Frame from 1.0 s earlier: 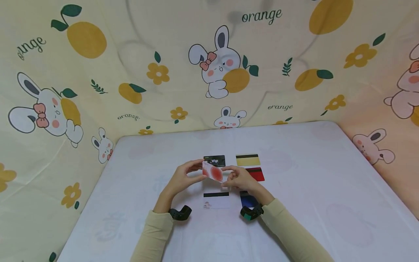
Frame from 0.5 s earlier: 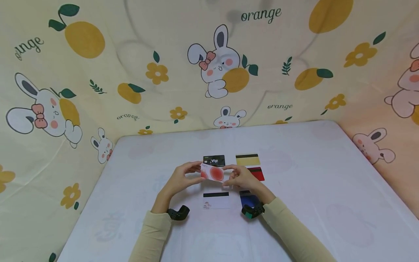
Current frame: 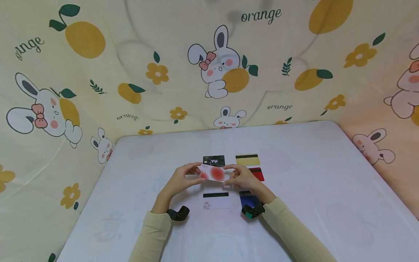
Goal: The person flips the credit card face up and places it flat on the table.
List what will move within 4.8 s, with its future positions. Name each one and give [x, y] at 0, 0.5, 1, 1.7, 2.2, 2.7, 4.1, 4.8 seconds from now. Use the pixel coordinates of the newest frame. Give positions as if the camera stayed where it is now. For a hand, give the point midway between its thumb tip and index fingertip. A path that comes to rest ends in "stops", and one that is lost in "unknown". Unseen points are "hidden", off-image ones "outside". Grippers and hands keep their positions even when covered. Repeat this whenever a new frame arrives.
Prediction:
left hand: [207, 172] [207, 174] [208, 177] [207, 178] stops

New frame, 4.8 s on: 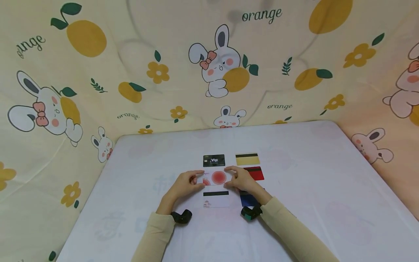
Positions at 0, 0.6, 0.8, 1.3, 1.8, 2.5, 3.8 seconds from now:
left hand: [209, 179] [209, 182] [209, 184] [210, 190] [211, 197] stops
right hand: [227, 177] [229, 182] [229, 186] [230, 195] [229, 197] stops

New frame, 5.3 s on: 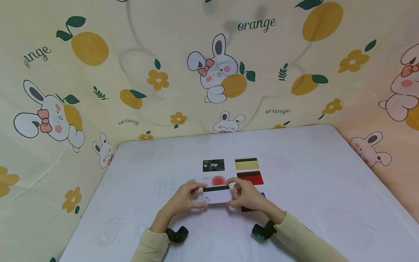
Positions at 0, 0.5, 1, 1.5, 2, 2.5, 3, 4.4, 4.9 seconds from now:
pale pink patterned card: [217, 194] [216, 190] [216, 190] [214, 192] [214, 192] [213, 191] [211, 189] [213, 186] [213, 184]
left hand: [212, 196] [211, 193] [211, 190] [219, 191] [223, 192] [223, 191] [220, 188] [218, 182] [218, 182]
right hand: [230, 195] [229, 190] [228, 190] [226, 192] [225, 194] [223, 192] [222, 190] [214, 194] [215, 195]

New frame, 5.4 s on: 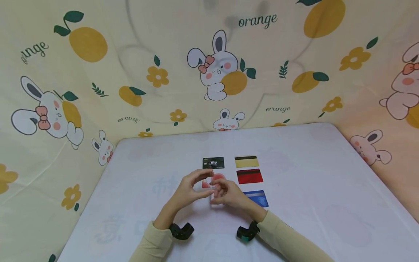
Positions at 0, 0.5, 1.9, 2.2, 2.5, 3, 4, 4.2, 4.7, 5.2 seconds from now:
pale pink patterned card: [211, 183] [211, 185] [214, 187] [213, 188] [212, 190] [212, 190] [214, 196] [214, 197] stops
left hand: [217, 181] [215, 181] [210, 185] [208, 186] [206, 189] [206, 192] [207, 198] [207, 200] stops
right hand: [215, 193] [217, 193] [227, 193] [227, 193] [228, 192] [228, 192] [228, 197] [229, 198] stops

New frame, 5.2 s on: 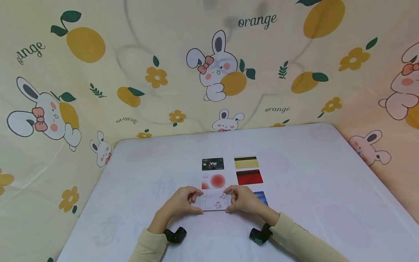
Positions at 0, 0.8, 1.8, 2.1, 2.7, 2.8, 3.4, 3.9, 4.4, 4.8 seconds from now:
left hand: [207, 204] [207, 204] [214, 194] [221, 186] [234, 172] [235, 170] [237, 163] [239, 162] stops
right hand: [228, 202] [228, 202] [231, 196] [236, 187] [248, 170] [249, 168] [253, 162] [258, 159] stops

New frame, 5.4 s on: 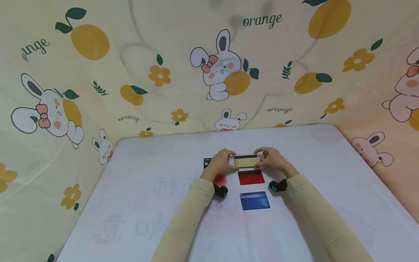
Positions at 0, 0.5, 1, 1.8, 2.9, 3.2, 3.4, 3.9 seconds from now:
left hand: [241, 162] [241, 161] [239, 161] [240, 162] [241, 159] [243, 158] [245, 158] [250, 160]

